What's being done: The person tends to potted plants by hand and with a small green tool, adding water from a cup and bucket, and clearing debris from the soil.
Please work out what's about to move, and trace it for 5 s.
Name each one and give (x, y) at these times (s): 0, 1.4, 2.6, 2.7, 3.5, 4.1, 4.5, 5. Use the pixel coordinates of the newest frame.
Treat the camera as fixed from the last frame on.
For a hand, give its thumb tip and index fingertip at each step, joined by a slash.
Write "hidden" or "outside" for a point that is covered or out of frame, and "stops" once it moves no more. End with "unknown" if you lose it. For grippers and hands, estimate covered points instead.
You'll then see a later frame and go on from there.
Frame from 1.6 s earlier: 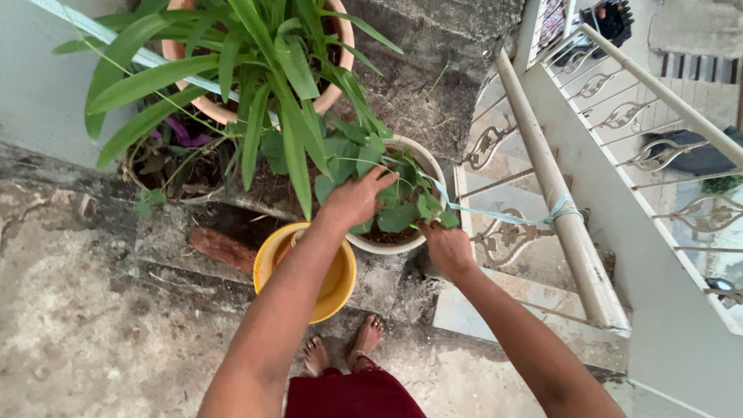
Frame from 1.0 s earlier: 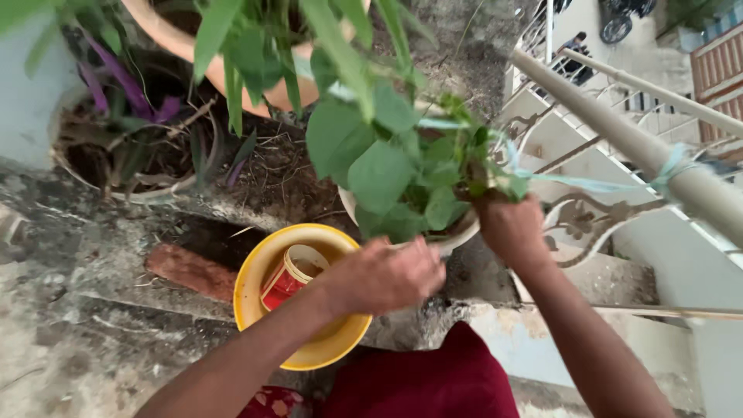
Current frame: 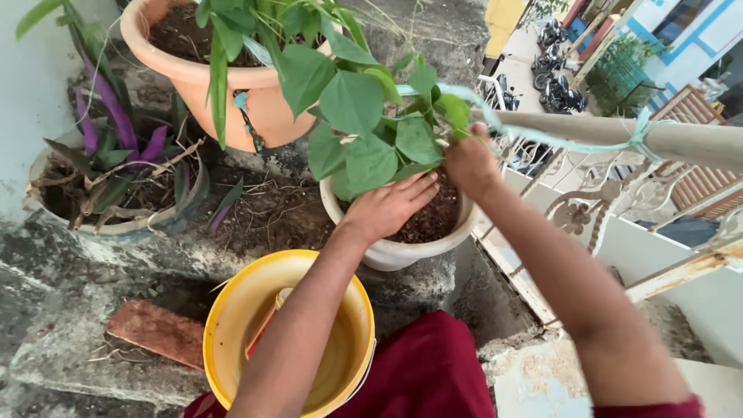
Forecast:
small green hand tool: hidden hidden hidden hidden (474, 209) (460, 202) (456, 206) (439, 198)
left hand: (402, 202)/(432, 184) (402, 204)/(419, 195) (405, 199)/(418, 187) (402, 202)/(418, 191) (409, 173)/(412, 161) (414, 169)/(418, 151) (413, 156)/(415, 144) (416, 155)/(417, 147)
right hand: (452, 159)/(457, 156) (457, 165)/(459, 165) (428, 158)/(428, 151) (437, 167)/(446, 167) (448, 210)/(442, 212) (454, 212)/(459, 216) (442, 215)/(411, 218) (424, 205)/(423, 202)

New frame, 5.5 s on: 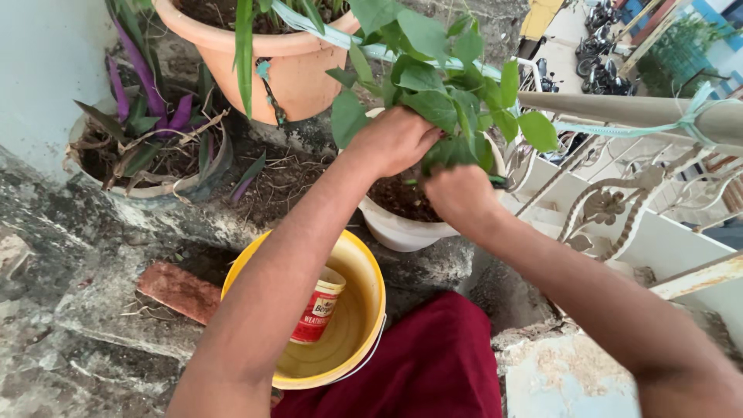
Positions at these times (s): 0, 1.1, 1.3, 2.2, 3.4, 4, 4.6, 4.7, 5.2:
small green hand tool: (457, 181) (436, 186) (436, 175) (533, 170) (500, 179) (493, 181) (477, 180) (494, 182) (462, 184)
left hand: (438, 133)/(441, 126) (410, 142)/(430, 127) (408, 146)/(422, 129) (431, 187)/(462, 175) (429, 148)/(444, 121) (420, 154)/(427, 121) (409, 170)/(427, 144) (409, 169)/(424, 145) (405, 174)/(416, 152)
right hand: (442, 194)/(444, 195) (413, 199)/(407, 194) (408, 182)/(407, 177) (503, 174)/(516, 177) (476, 184)/(479, 191) (470, 184)/(475, 193) (454, 178)/(457, 184) (469, 185)/(468, 193) (438, 181)/(441, 188)

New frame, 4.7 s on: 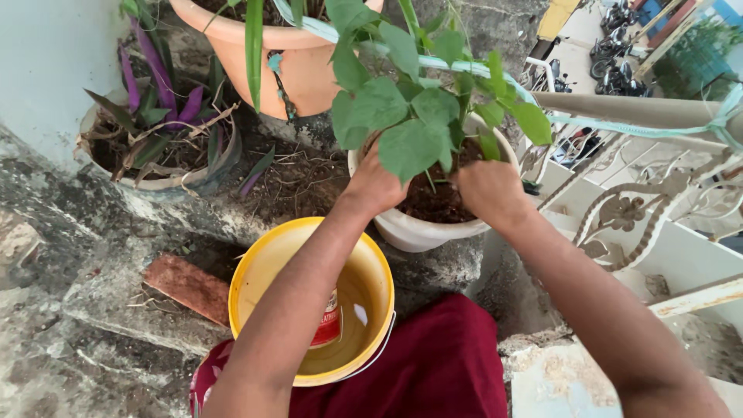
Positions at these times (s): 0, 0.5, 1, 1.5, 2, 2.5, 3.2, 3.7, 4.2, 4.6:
small green hand tool: (493, 181) (462, 183) (467, 181) (477, 185) (471, 201) (540, 165) hidden hidden (496, 166) (495, 178)
left hand: (407, 167)/(422, 143) (403, 173)/(414, 150) (399, 175)/(416, 154) (385, 163)/(401, 137) (400, 183)/(410, 161) (401, 182)/(407, 150) (395, 187)/(403, 154) (400, 186)/(410, 161) (398, 188)/(404, 169) (400, 182)/(411, 156)
right hand: (468, 184)/(467, 191) (438, 180)/(442, 187) (439, 181)/(445, 189) (458, 186)/(459, 195) (446, 198)/(448, 204) (504, 157)/(521, 161) (456, 156)/(457, 154) (471, 136)/(472, 137) (481, 170)/(489, 175) (500, 171)/(488, 157)

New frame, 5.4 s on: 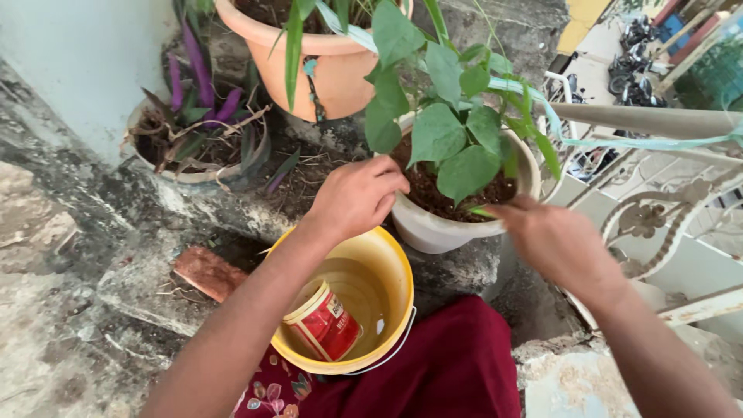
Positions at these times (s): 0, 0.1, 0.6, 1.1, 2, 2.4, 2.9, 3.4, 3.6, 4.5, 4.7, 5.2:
small green hand tool: (502, 216) (440, 213) (416, 123) (399, 150) (426, 134) (435, 119) (427, 117) (399, 132) (399, 143) (413, 158) (411, 174) hidden
left hand: (391, 192)/(406, 183) (388, 176)/(394, 169) (346, 161)/(322, 138) (366, 176)/(329, 153) (360, 178)/(326, 154) (362, 180)/(328, 155) (361, 178)/(326, 155) (355, 178)/(320, 155) stops
right hand: (503, 215)/(489, 205) (466, 230)/(433, 202) (398, 120)/(408, 126) (388, 150)/(392, 148) (394, 116)/(393, 113) (400, 124)/(404, 126) (402, 117)/(405, 112) (382, 137)/(384, 136) (372, 144)/(373, 140) (409, 159)/(414, 150) (399, 167)/(410, 160) (408, 150)/(402, 159)

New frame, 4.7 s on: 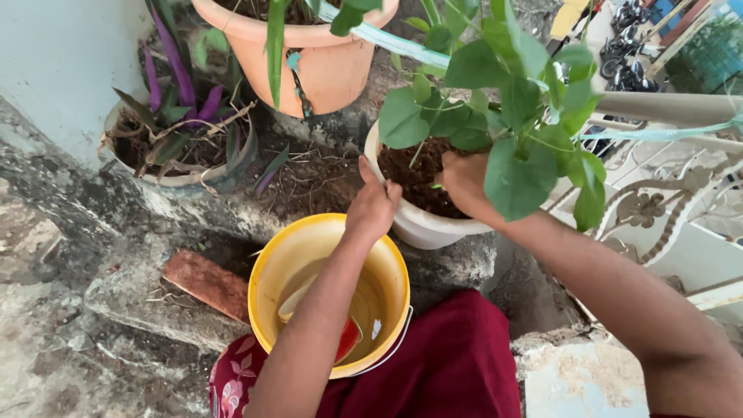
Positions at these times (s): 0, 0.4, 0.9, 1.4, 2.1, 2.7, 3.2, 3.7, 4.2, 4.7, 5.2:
small green hand tool: (455, 185) hidden hidden hidden hidden hidden hidden hidden hidden hidden (567, 169)
left hand: (393, 184)/(354, 157) (392, 185)/(352, 157) (393, 189)/(353, 161) (397, 193)/(358, 163) (391, 189)/(353, 162) (387, 186)/(348, 159) (386, 184)/(347, 158) (385, 184)/(346, 157) (391, 187)/(354, 158) (526, 234)/(532, 232) (494, 130)/(495, 102)
right hand: (443, 177)/(454, 169) (455, 160)/(448, 169) (515, 173)/(513, 163) (498, 136)/(497, 130) (520, 165)/(518, 149) (521, 151)/(510, 159) (495, 135)/(506, 127) (511, 165)/(517, 147) (491, 175)/(495, 157) (522, 163)/(528, 140) (548, 174)/(555, 177)

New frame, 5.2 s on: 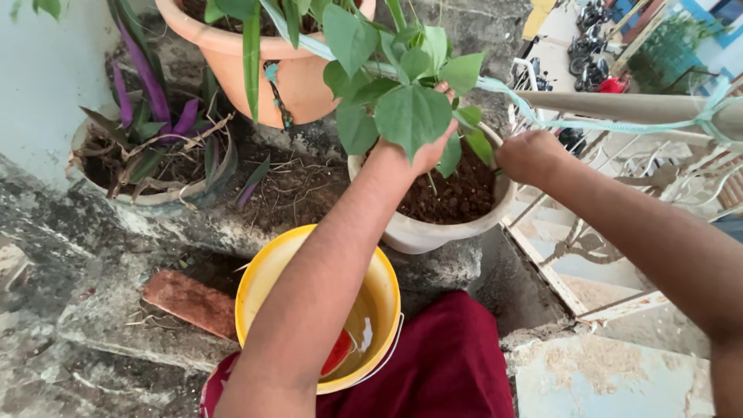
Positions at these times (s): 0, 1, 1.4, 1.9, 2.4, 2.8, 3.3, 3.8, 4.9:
small green hand tool: (532, 153) (510, 153) (503, 153) (526, 171) (511, 163) (513, 169) (529, 173) (539, 189) (504, 197)
red and cream cup: (329, 346) (329, 346) (329, 346) (329, 346) (329, 346) (329, 346) (329, 346) (329, 346) (298, 342)
left hand: (449, 121)/(448, 95) (450, 131)/(456, 106) (446, 133)/(450, 104) (440, 136)/(445, 107) (443, 137)/(446, 103) (446, 138)/(459, 114) (422, 224)/(421, 216) (333, 277)/(345, 268) (310, 311)/(298, 288)
right hand: (513, 160)/(521, 162) (479, 149)/(482, 137) (475, 156)/(480, 152) (494, 182)/(506, 184) (483, 173)/(494, 178) (488, 174)/(495, 176) (496, 168)/(487, 167) (510, 175)/(498, 173) (511, 202)/(504, 191)

